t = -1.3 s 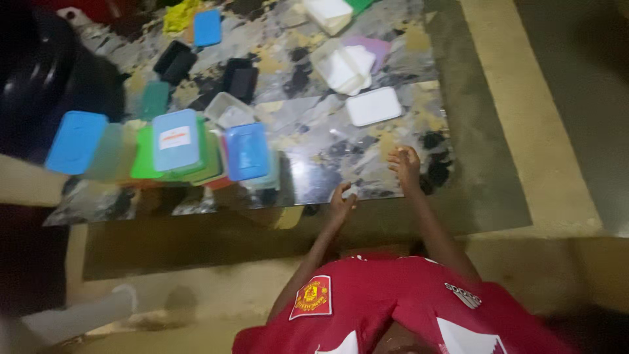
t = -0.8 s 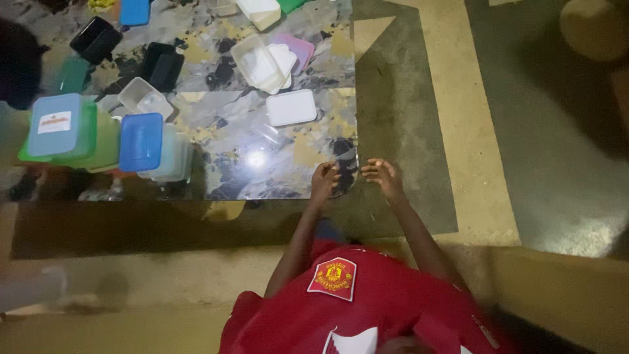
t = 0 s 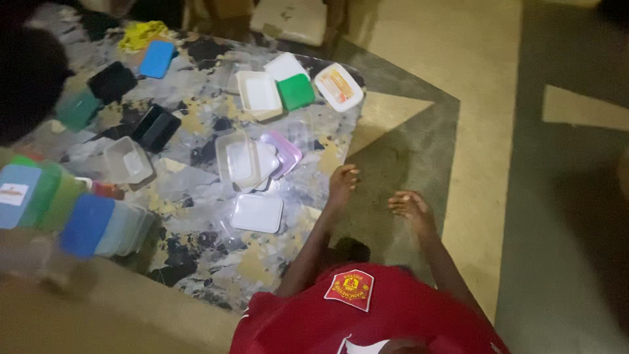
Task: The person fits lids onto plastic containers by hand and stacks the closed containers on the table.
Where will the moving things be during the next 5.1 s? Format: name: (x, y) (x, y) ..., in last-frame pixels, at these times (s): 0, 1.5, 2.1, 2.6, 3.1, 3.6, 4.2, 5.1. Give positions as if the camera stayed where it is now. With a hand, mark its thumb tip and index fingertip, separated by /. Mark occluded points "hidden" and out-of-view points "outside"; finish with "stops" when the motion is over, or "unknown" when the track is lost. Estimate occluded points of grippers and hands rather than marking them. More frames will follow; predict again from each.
translucent blue lid with white label: (281, 152) (281, 152) (281, 152) (281, 152) (248, 153) (238, 155) (226, 153) (218, 147)
left hand: (349, 170)/(350, 166) (283, 3)/(282, 8) (274, 26)/(271, 31) (265, 103)/(267, 109) (226, 115)/(232, 134) (240, 132)/(246, 144) (235, 133)/(237, 141) (211, 118)/(216, 135)
right hand: (410, 201)/(396, 194) outside outside outside (172, 4)/(173, 10) (165, 31)/(168, 37) (213, 119)/(199, 125) (188, 118)/(191, 118)

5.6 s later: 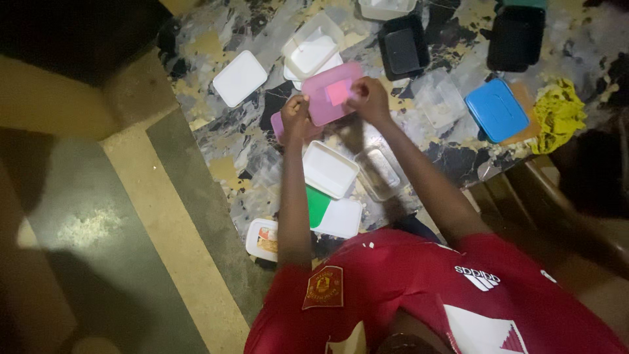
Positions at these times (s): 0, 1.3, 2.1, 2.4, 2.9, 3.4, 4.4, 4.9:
translucent blue lid with white label: (334, 93) (348, 85) (286, 92) (272, 125) stops
salmon pink lid with white sticker: (334, 93) (360, 89) (399, 94) (412, 103) (405, 138) (441, 130) (457, 89) (424, 110)
clear rectangular container: (380, 171) (380, 171) (380, 171) (380, 171) (379, 175) (428, 140) (440, 93) (409, 113)
left hand: (308, 97)/(310, 102) (356, 100)/(351, 108) (322, 109)/(310, 108) (375, 150)/(378, 149) (376, 186)/(369, 189) (415, 149)/(412, 152) (441, 107)/(423, 98) (402, 128)/(397, 115)
right hand: (345, 101)/(354, 87) (358, 125)/(359, 123) (430, 111)/(432, 112) (451, 117)/(446, 112) (441, 122)/(436, 124) (453, 95)/(451, 96) (490, 73)/(477, 72) (461, 114)/(462, 92)

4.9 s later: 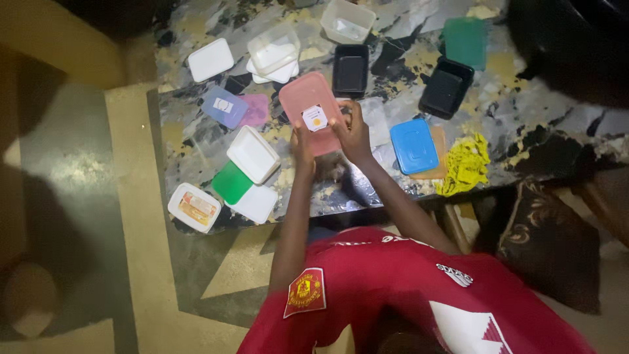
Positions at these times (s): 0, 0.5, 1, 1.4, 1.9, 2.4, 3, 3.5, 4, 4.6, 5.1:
salmon pink lid with white sticker: (313, 114) (252, 152) (148, 221) (89, 230) outside outside outside outside outside outside outside
clear rectangular container: (314, 118) (250, 157) (142, 228) (80, 235) outside outside outside outside outside outside outside
left hand: (296, 125)/(303, 117) (249, 177)/(251, 165) (171, 237)/(163, 222) (96, 244)/(98, 232) outside outside outside outside outside outside outside
right hand: (332, 122)/(340, 106) (280, 148)/(276, 143) (178, 199)/(175, 192) (128, 202)/(130, 201) (59, 173)/(73, 162) (4, 105)/(21, 101) outside outside outside outside outside

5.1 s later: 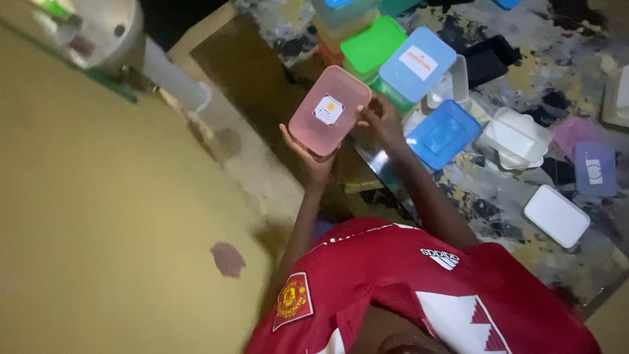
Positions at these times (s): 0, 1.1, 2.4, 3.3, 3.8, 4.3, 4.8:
salmon pink lid with white sticker: (329, 110) (362, 21) (375, 32) (378, 32) (378, 32) hidden hidden
clear rectangular container: (329, 113) (360, 23) (373, 36) (376, 35) (376, 35) hidden hidden
left hand: (339, 142)/(281, 127) (350, 63)/(337, 43) (350, 49)/(350, 62) (434, 206)/(431, 209) outside outside outside
right hand: (365, 106)/(366, 97) (334, 50)/(349, 37) (392, 235)/(398, 231) (473, 325)/(484, 331) outside outside outside

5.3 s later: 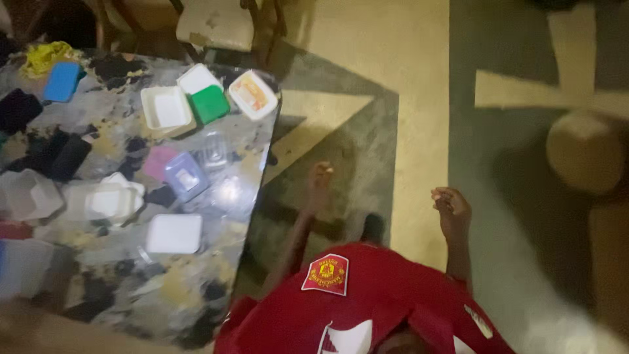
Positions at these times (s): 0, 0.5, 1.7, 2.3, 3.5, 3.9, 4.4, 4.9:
black rectangular container: (61, 156) (61, 156) (61, 156) (61, 156) (61, 156) (57, 154) (105, 103) (129, 95)
black rectangular container: (17, 111) (17, 111) (17, 111) (17, 111) (13, 113) (23, 123) (82, 111) (107, 91)
left hand: (329, 175)/(326, 170) (315, 108)/(311, 109) (206, 7)/(202, 13) (126, 61)/(124, 68) (52, 124)/(62, 136) (60, 141)/(69, 141) (111, 81)/(124, 83) (141, 77)/(148, 80)
right hand: (435, 197)/(436, 194) (405, 64)/(402, 63) outside outside outside (5, 98)/(1, 100) (57, 85)/(53, 86) (84, 67)/(78, 70)

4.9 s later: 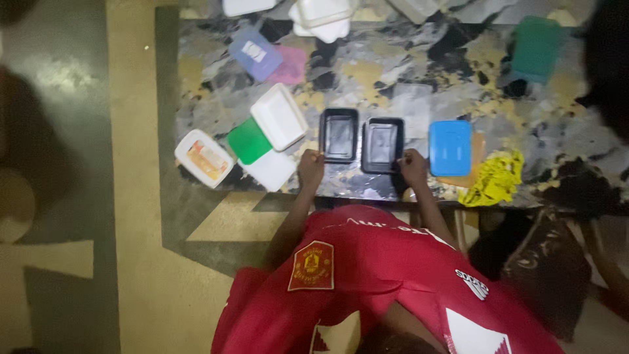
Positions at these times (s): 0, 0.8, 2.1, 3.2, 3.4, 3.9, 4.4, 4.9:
clear plastic lid: hidden hidden hidden (223, 81) (214, 72) (294, 86) (410, 168) (397, 150)
left hand: (320, 153)/(317, 154) (276, 175)/(276, 172) (288, 171)/(288, 167) (218, 99)/(210, 95) (206, 95)/(194, 85) (251, 96)/(263, 85) (380, 168)/(383, 158) (373, 164)/(372, 148)
right hand: (397, 155)/(402, 149) (360, 172)/(369, 160) (377, 119)/(375, 116) (233, 88)/(240, 77) (233, 82)/(236, 66) (327, 86)/(326, 85) (440, 179)/(443, 168) (420, 157)/(426, 146)

